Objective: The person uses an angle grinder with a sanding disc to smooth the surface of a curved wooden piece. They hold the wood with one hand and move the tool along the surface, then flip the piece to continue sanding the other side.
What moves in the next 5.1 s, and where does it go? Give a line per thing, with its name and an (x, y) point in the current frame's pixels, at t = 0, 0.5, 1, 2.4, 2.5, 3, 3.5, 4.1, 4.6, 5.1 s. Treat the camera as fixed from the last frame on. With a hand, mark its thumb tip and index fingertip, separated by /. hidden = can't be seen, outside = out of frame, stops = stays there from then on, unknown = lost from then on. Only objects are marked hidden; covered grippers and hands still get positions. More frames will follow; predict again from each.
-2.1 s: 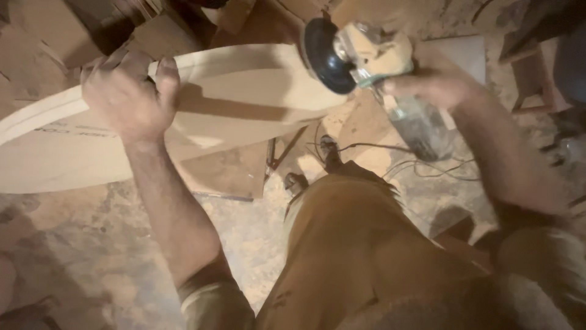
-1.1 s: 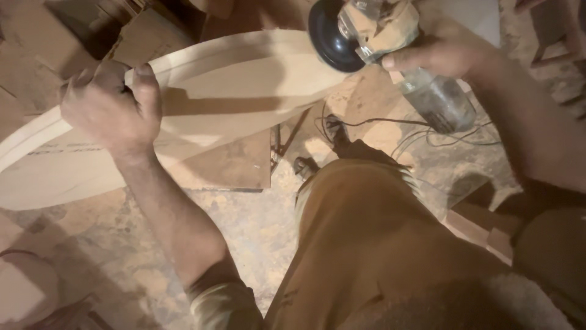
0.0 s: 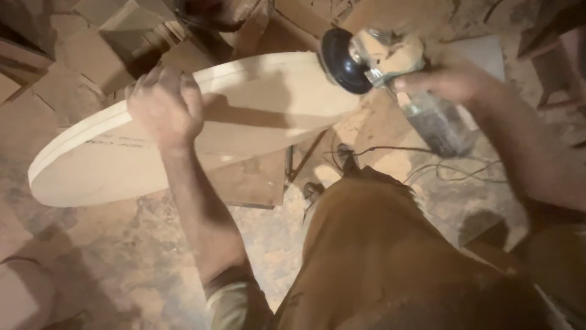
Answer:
angle grinder with black sanding disc: (407, 84) (374, 69) (405, 82) (399, 104) (395, 92) (390, 70) (411, 94) (405, 129) (393, 128) (418, 102)
curved pale wooden board: (197, 128) (208, 134) (214, 131) (216, 128) (215, 131) (217, 132) (222, 131) (224, 128) (220, 129) (186, 137)
left hand: (184, 80)/(182, 85) (185, 80)/(183, 86) (182, 86)/(181, 87) (178, 81)/(177, 85) (178, 80)/(178, 84) (176, 79)/(175, 85) (172, 86)/(173, 89) (170, 84)/(173, 88) (170, 84)/(175, 85) (187, 76)/(189, 75)
right hand: (391, 89)/(384, 55) (344, 82)/(341, 45) (383, 86)/(375, 51) (386, 101)/(377, 76) (380, 98)/(370, 64) (358, 76)/(348, 44) (391, 94)/(385, 68) (396, 115)/(395, 97) (389, 108)/(384, 98) (411, 80)/(412, 69)

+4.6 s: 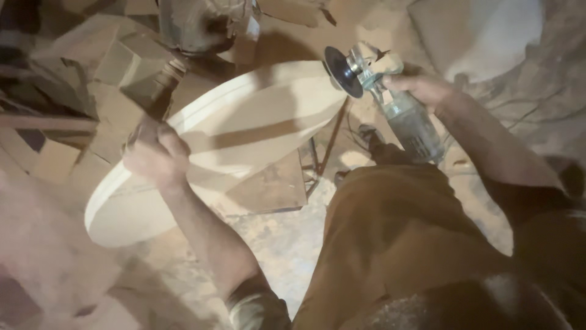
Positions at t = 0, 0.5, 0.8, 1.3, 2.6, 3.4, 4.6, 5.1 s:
angle grinder with black sanding disc: (394, 99) (410, 66) (378, 64) (395, 77) (379, 121) (350, 67) (384, 107) (384, 62)
curved pale wooden board: (215, 152) (184, 169) (204, 164) (208, 157) (235, 142) (237, 141) (218, 141) (207, 144)
left hand: (159, 126)/(165, 125) (166, 116)/(170, 115) (167, 111)/(176, 120) (162, 121)/(169, 129) (144, 129)/(153, 135) (151, 123)/(157, 124) (157, 109)/(161, 114) unknown
right hand: (381, 81)/(377, 70) (392, 46)/(396, 32) (366, 63)/(365, 54) (378, 67)/(379, 55) (363, 105)/(356, 88) (324, 68)/(312, 23) (371, 81)/(362, 83) (380, 46)/(367, 55)

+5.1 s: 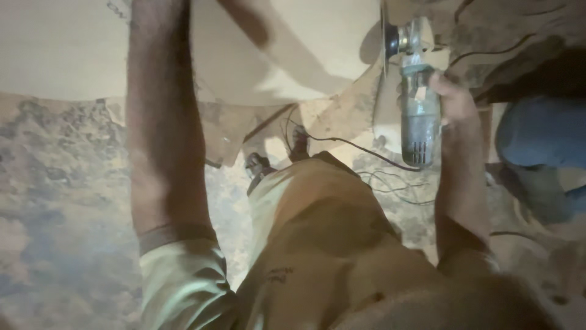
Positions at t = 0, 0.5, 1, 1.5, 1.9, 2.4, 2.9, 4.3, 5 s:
angle grinder with black sanding disc: (418, 90) (387, 134) (416, 132) (420, 119) (437, 116) (490, 69) (432, 7) (474, 90) (430, 112)
curved pale wooden board: (204, 22) (193, 13) (232, 27) (236, 44) (209, 50) (187, 42) (177, 40) (212, 49) (219, 45)
right hand: (434, 75)/(403, 73) (398, 110)/(384, 109) (439, 125)/(406, 112) (442, 110)/(407, 99) (451, 103)/(422, 93) (473, 68)/(454, 26) (378, 25)/outside (456, 106)/(441, 62) (423, 116)/(418, 78)

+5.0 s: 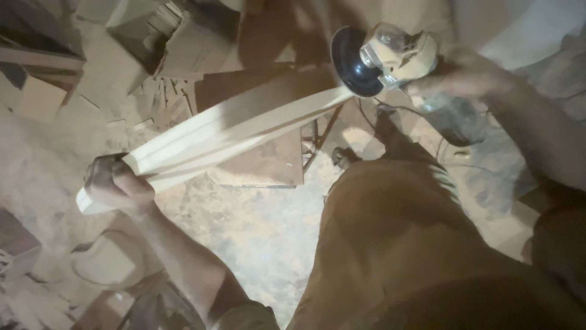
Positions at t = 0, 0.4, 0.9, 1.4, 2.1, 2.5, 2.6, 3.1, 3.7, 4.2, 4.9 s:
angle grinder with black sanding disc: (419, 82) (409, 98) (385, 95) (398, 96) (391, 120) (418, 113) (421, 114) (440, 117) (421, 178) (441, 187) (446, 208)
curved pale wooden board: (220, 139) (229, 133) (216, 137) (219, 137) (228, 132) (234, 129) (235, 130) (239, 148) (194, 197) (145, 288) (274, 267)
left hand: (120, 164)/(123, 168) (109, 168)/(118, 169) (133, 144)/(135, 143) (133, 146)/(137, 142) (129, 144)/(134, 143) (208, 146)/(182, 128) (229, 144)/(206, 123) (264, 162)/(246, 160) (191, 298)/(173, 283) outside outside
right hand: (409, 93)/(395, 55) (404, 98)/(398, 73) (379, 109)/(364, 65) (384, 108)/(379, 64) (390, 108)/(382, 98) (435, 93)/(410, 91) (442, 93)/(419, 93) (460, 94)/(427, 97) (443, 167)/(423, 158) (468, 180)/(440, 168) (476, 194)/(448, 192)

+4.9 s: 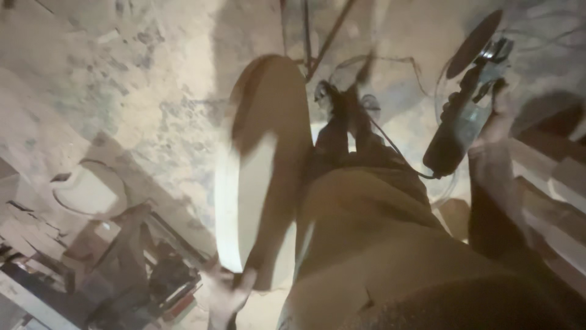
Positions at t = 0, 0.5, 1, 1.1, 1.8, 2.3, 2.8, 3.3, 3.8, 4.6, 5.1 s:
angle grinder with black sanding disc: (467, 108) (480, 155) (475, 168) (476, 171) (396, 178) (419, 134) (430, 87) (405, 51) (396, 43) (393, 38) (382, 53)
curved pale wooden board: (261, 174) (302, 120) (351, 97) (350, 99) (273, 90) (284, 90) (284, 85) (276, 84) stops
left hand: (248, 264)/(241, 248) (275, 198)/(273, 183) (293, 161)/(294, 136) (289, 158)/(290, 134) (245, 107)/(223, 97) (249, 108)/(220, 101) (248, 104)/(217, 110) (248, 106)/(218, 113) (247, 101)/(217, 111) (246, 102)/(215, 110) (252, 104)/(221, 109)
right hand: (509, 88)/(474, 88) (528, 148)/(494, 130) (519, 168)/(486, 147) (525, 167)/(489, 148) (420, 179)/(406, 154) (421, 118)/(435, 101) (413, 74)/(427, 36) (380, 53)/(382, 1) (375, 50)/outside (364, 34)/outside (352, 56)/outside

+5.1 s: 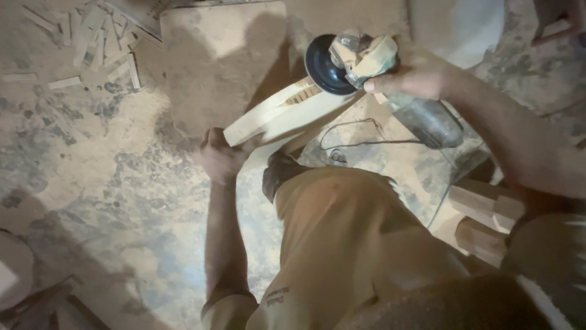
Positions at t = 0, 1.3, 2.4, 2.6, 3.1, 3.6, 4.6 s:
angle grinder with black sanding disc: (392, 88) (402, 87) (418, 80) (423, 84) (408, 78) (394, 79) (423, 86)
right hand: (371, 88)/(375, 45) (380, 93)/(369, 64) (397, 86)/(400, 46) (401, 86)/(406, 45) (391, 91)/(400, 44) (378, 97)/(391, 44) (406, 81)/(410, 50)

